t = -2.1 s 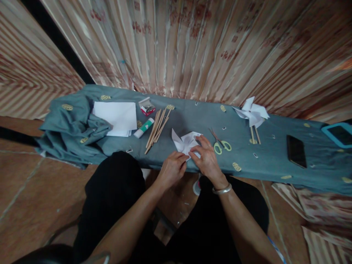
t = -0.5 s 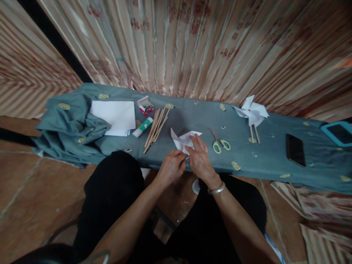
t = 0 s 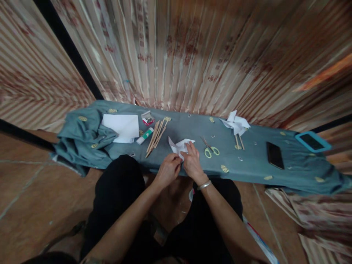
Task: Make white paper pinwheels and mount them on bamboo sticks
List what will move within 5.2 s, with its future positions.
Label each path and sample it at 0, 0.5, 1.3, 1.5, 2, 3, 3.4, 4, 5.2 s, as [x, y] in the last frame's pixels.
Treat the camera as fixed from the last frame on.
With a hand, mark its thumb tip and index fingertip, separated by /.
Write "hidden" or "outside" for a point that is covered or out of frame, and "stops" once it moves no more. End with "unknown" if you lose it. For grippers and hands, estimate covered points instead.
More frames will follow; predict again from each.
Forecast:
left hand: [179, 164]/[184, 162] [172, 165]/[176, 160] [167, 168]/[170, 159] [177, 168]/[183, 158] [175, 157]/[181, 153] [180, 162]/[184, 159] [179, 162]/[184, 159] [179, 161]/[183, 158] [171, 150]/[178, 148]

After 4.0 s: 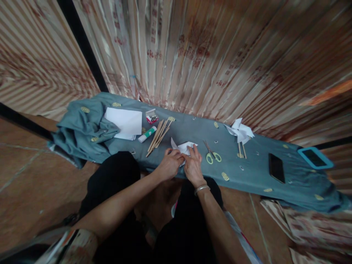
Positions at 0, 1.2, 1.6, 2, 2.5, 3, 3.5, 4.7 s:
left hand: [180, 163]/[185, 161] [173, 151]/[181, 150] [173, 150]/[178, 148] [172, 149]/[177, 146] [174, 155]/[178, 145] [174, 153]/[174, 138] [174, 150]/[172, 136] [185, 158]/[183, 150]
right hand: [187, 159]/[181, 154] [189, 163]/[182, 154] [193, 161]/[186, 152] [197, 158]/[193, 148] [196, 158]/[200, 148] [192, 151]/[196, 148] [190, 152]/[195, 147] [197, 150]/[200, 144]

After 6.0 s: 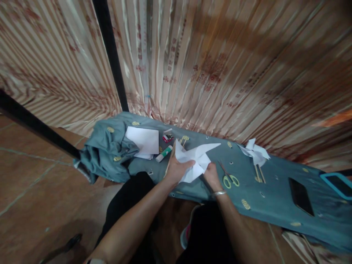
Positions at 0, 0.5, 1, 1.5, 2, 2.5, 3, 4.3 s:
white paper pinwheel: [195, 160] [157, 136] [153, 136] [157, 137] [158, 137] [175, 143] [181, 147] [195, 159]
left hand: [198, 162]/[191, 156] [160, 138]/[156, 133] [154, 138]/[149, 134] [159, 138]/[155, 133] [160, 139]/[156, 134] [178, 143]/[172, 138] [186, 149]/[178, 141] [199, 162]/[193, 156]
right hand: [195, 164]/[196, 165] [171, 139]/[169, 137] [168, 136]/[169, 136] [165, 136]/[166, 132] unknown

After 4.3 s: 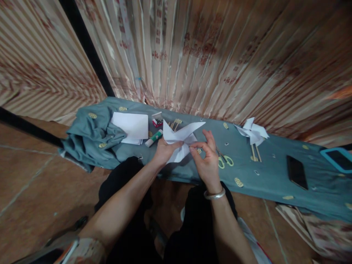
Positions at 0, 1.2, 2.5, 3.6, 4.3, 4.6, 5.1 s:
white paper pinwheel: [182, 140] [180, 138] [184, 140] [187, 143] [187, 144] [185, 142] [177, 134]
small metal thumbtack: [189, 146] [198, 152] [189, 144] [192, 147] [192, 148] [193, 147] [202, 153]
left hand: [185, 143]/[181, 138] [182, 140]/[178, 137] [186, 141]/[183, 138] [189, 146]/[186, 142] [189, 146]/[185, 142] [186, 143]/[182, 138] [179, 136]/[174, 132]
right hand: [192, 148]/[191, 149] [200, 153]/[198, 153] [193, 151]/[190, 147] [193, 150]/[192, 150] [192, 150]/[191, 150] [197, 150]/[195, 150] [204, 155]/[200, 152]

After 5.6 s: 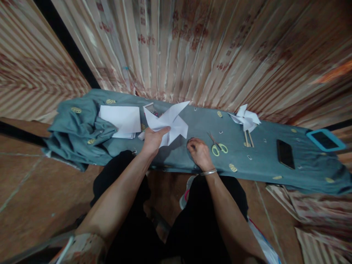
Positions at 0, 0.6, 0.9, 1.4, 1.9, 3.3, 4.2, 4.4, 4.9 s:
white paper pinwheel: [170, 125] [172, 127] [174, 129] [175, 130] [180, 135] [181, 138] [182, 138] [181, 137] [184, 144]
small metal thumbtack: [194, 144] [192, 145] [189, 145] [191, 145] [183, 139] [183, 141] [183, 140] [183, 138] [186, 144]
left hand: [172, 127]/[167, 121] [174, 129]/[169, 124] [175, 131]/[171, 127] [176, 132]/[173, 130] [184, 139]/[180, 134] [183, 140]/[180, 138] [186, 141]/[181, 137] [185, 139]/[180, 136] [188, 145]/[183, 141]
right hand: [190, 146]/[186, 147] [194, 147]/[190, 145] [191, 149]/[187, 149] [192, 147]/[190, 146] [185, 141]/[184, 140] [185, 142]/[185, 142] [185, 141]/[186, 140] [189, 139]/[194, 132] [187, 145]/[188, 141]

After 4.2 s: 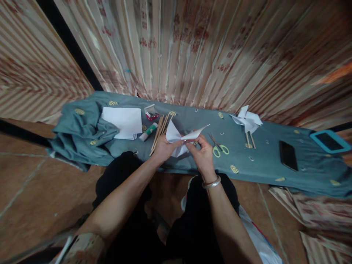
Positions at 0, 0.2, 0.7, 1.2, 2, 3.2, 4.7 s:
white paper pinwheel: [183, 139] [182, 138] [185, 145] stops
left hand: [187, 142]/[182, 138] [186, 140]/[181, 137] [189, 146]/[184, 142] [186, 148]/[184, 143] [184, 148]/[182, 146] [184, 148]/[181, 145] [183, 149]/[180, 141]
right hand: [186, 142]/[187, 141] [190, 140]/[195, 133] [188, 146]/[189, 142] [187, 147]/[188, 144] [185, 148]/[187, 145] [184, 149]/[185, 146] [188, 147]/[189, 146]

